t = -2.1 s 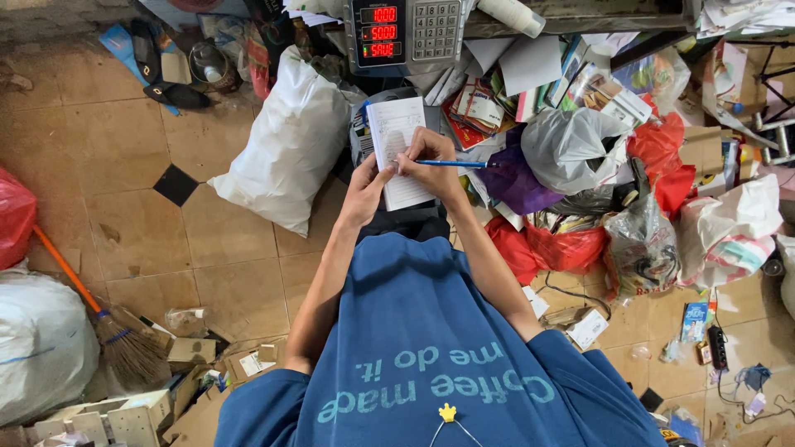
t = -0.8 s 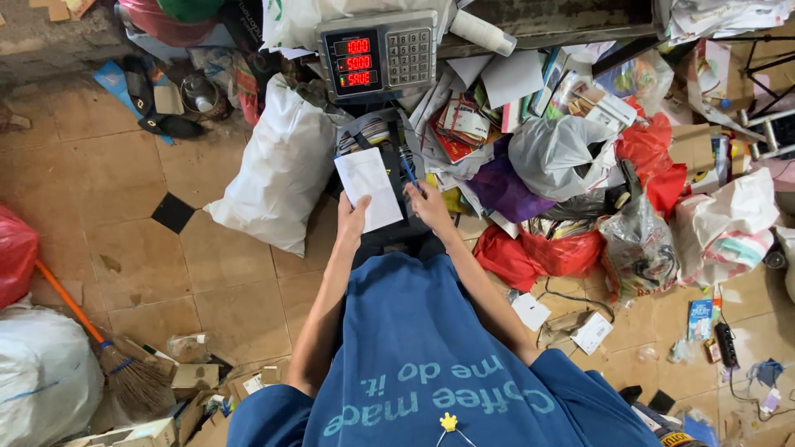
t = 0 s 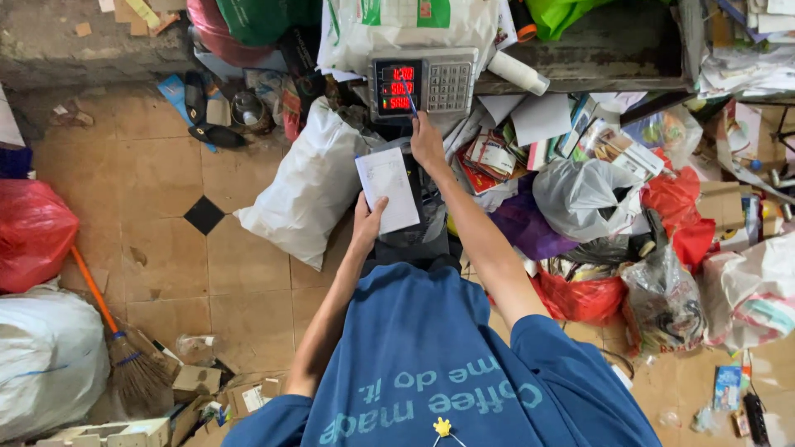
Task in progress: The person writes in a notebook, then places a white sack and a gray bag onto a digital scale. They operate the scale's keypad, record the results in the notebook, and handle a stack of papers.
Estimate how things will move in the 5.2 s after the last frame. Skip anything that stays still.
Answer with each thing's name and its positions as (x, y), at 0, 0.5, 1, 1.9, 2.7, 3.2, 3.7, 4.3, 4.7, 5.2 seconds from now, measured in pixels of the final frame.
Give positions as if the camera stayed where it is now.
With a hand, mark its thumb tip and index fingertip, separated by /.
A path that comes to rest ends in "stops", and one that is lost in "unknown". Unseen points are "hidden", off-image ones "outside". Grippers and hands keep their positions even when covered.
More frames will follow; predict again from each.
black-covered notebook: (388, 189) (384, 189) (387, 192) (387, 184) (393, 186) (393, 187) (399, 190) (378, 204) (375, 199) (370, 200)
blue pen: (410, 99) (462, 183) (447, 199) (453, 201) (463, 205) (465, 208) (470, 209) (488, 181) (452, 160) (445, 100)
left hand: (386, 197)/(381, 189) (396, 201)/(383, 188) (401, 207)/(389, 190) (403, 198)/(388, 179) (408, 203)/(393, 182) (410, 204)/(394, 181) (414, 205)/(399, 183) (391, 216)/(380, 200) (388, 211)/(378, 195) (382, 211)/(373, 197)
right hand: (413, 118)/(415, 116) (458, 169)/(445, 180) (404, 192)/(416, 198) (407, 186)/(421, 197) (420, 185)/(434, 198) (424, 187)/(439, 198) (430, 186)/(443, 196) (461, 186)/(469, 160) (438, 174)/(449, 146) (443, 123)/(452, 83)

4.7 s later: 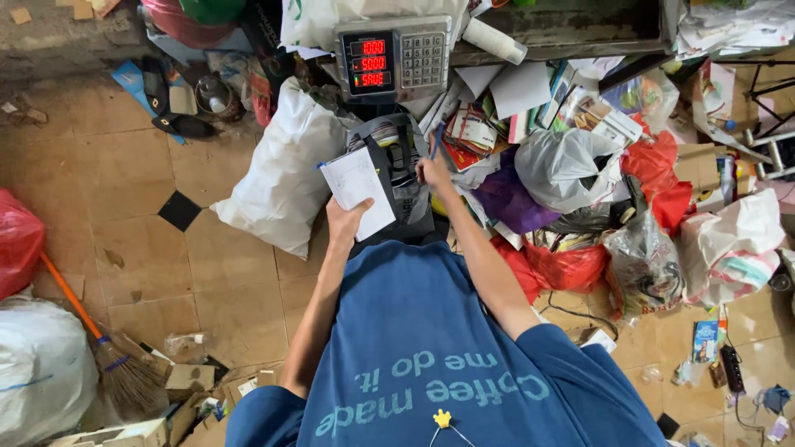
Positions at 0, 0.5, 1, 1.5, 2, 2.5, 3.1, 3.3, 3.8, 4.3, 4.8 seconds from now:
black-covered notebook: (358, 190) (352, 191) (364, 194) (390, 211) (437, 199) (478, 176) (488, 178) (484, 175) (474, 175) (462, 173) (467, 161)
blue pen: (435, 145) (423, 83) (427, 84) (438, 209) (473, 196) (507, 174) (524, 173) (511, 174) (536, 171) (509, 160) (484, 150)
left hand: (372, 201)/(360, 185) (366, 201)/(356, 189) (379, 204)/(369, 191) (400, 222)/(389, 206) (444, 209)/(436, 193) (441, 157)/(464, 157) (447, 157)/(470, 155) (449, 152)/(474, 155) (418, 160)/(429, 163) (434, 168)/(444, 157) (426, 173)/(442, 167)
right hand: (421, 160)/(430, 131) (423, 108)/(429, 65) (426, 110)/(431, 77) (441, 219)/(432, 214) (464, 201)/(473, 186) (500, 186)/(515, 170) (516, 184)/(530, 159) (503, 183)/(506, 178) (524, 185)/(524, 172) (511, 179)/(530, 162) (487, 187)/(490, 162)

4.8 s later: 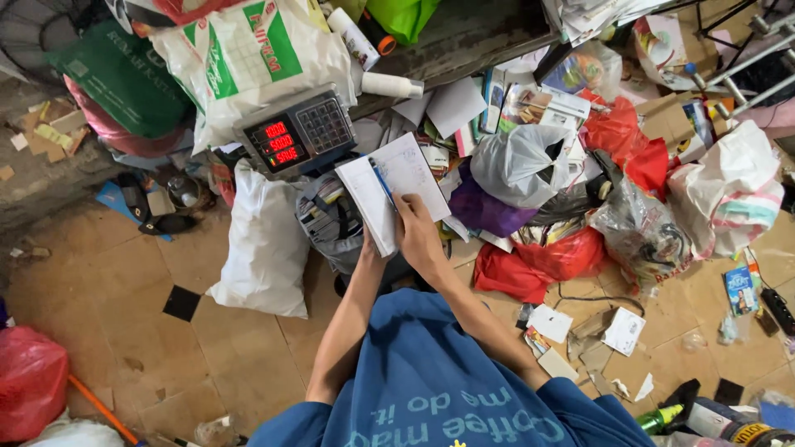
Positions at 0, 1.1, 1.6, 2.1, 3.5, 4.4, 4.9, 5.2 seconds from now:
black-covered notebook: (394, 189) (400, 229) (379, 182) (382, 171) (441, 163) (448, 46) (430, 53) (430, 53)
blue pen: (384, 184) (390, 235) (384, 184) (376, 180) hidden hidden hidden hidden
left hand: (373, 205)/(386, 196) (378, 221)/(407, 221) (361, 184)/(384, 177) (366, 181)/(381, 169) (432, 171)/(429, 168) (441, 167)/(438, 165) (383, 224)/(380, 219) (317, 257)/(307, 251)
right hand: (398, 215)/(393, 193) (396, 166)/(392, 156) (405, 204)/(410, 192) (397, 226)/(400, 222) (445, 192)/(449, 177) (445, 78)/(458, 76) (398, 215)/(401, 205) (336, 229)/(330, 217)

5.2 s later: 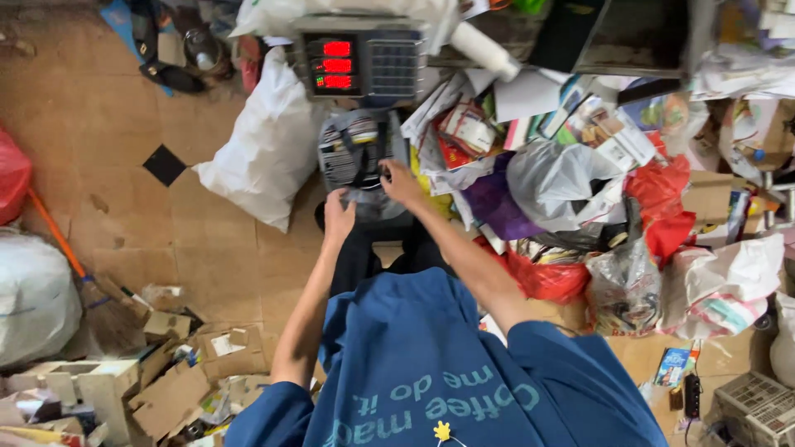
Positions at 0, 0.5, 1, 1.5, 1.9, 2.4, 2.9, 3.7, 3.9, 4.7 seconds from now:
gray bag with black handles: (360, 156) (376, 152) (366, 154) (366, 163) (372, 168) (384, 181) (390, 201) (391, 203) (389, 209) (382, 221)
left hand: (353, 199)/(345, 188) (304, 227)/(300, 218) (319, 195)/(318, 187) (374, 184)/(382, 192) (397, 191)/(392, 201) (393, 209)/(399, 220) (397, 232)/(402, 245) (388, 251)/(388, 247) (359, 224)/(356, 207) (367, 222)/(359, 215)
right hand: (381, 177)/(380, 162) (389, 164)/(391, 155) (361, 174)/(366, 170) (358, 243)/(367, 237) (366, 261)/(374, 255) (381, 237)/(383, 233) (377, 236)/(383, 233) (397, 253)/(397, 246) (398, 249)/(397, 247) (381, 283)/(385, 275)

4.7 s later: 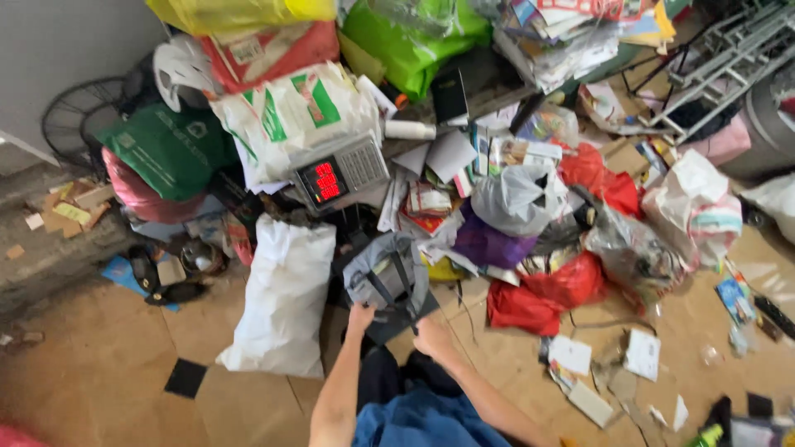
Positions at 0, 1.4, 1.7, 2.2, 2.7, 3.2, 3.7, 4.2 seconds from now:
gray bag with black handles: (386, 274) (395, 270) (458, 295) (502, 295) (469, 289) (472, 286) (480, 275) (480, 275)
left hand: (376, 287)/(368, 288) (369, 257)/(362, 266) (423, 285)/(414, 288) (459, 305)/(451, 311) (459, 303)/(455, 307) (456, 302)/(458, 306) (428, 296)/(429, 303) (406, 279)/(408, 286)
right hand: (414, 322)/(414, 316) (417, 298)/(422, 305) (472, 332)/(478, 343) (513, 321)/(518, 329) (472, 326)/(475, 327) (470, 316)/(475, 304) (453, 310)/(456, 299) (446, 303)/(447, 290)

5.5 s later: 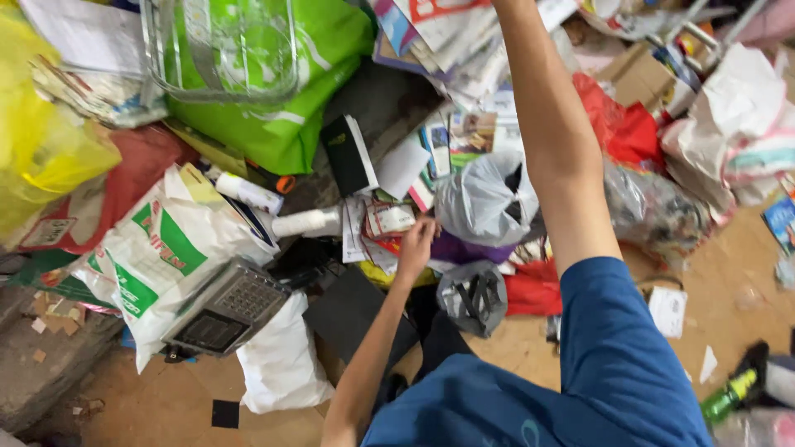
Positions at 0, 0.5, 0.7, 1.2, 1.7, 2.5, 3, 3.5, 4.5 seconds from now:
tied paper stack with red top sheet: (466, 19) (466, 19) (466, 19) (516, 4) (475, 62) (471, 325) (431, 403) outside (348, 422)
left hand: (432, 224)/(438, 225) (427, 256)/(433, 255) (425, 264)/(431, 264) (394, 315)/(402, 315) (430, 272)/(437, 270) (393, 316)/(415, 305) (355, 398)/(366, 368) outside/(347, 428) (358, 435)/(337, 423)

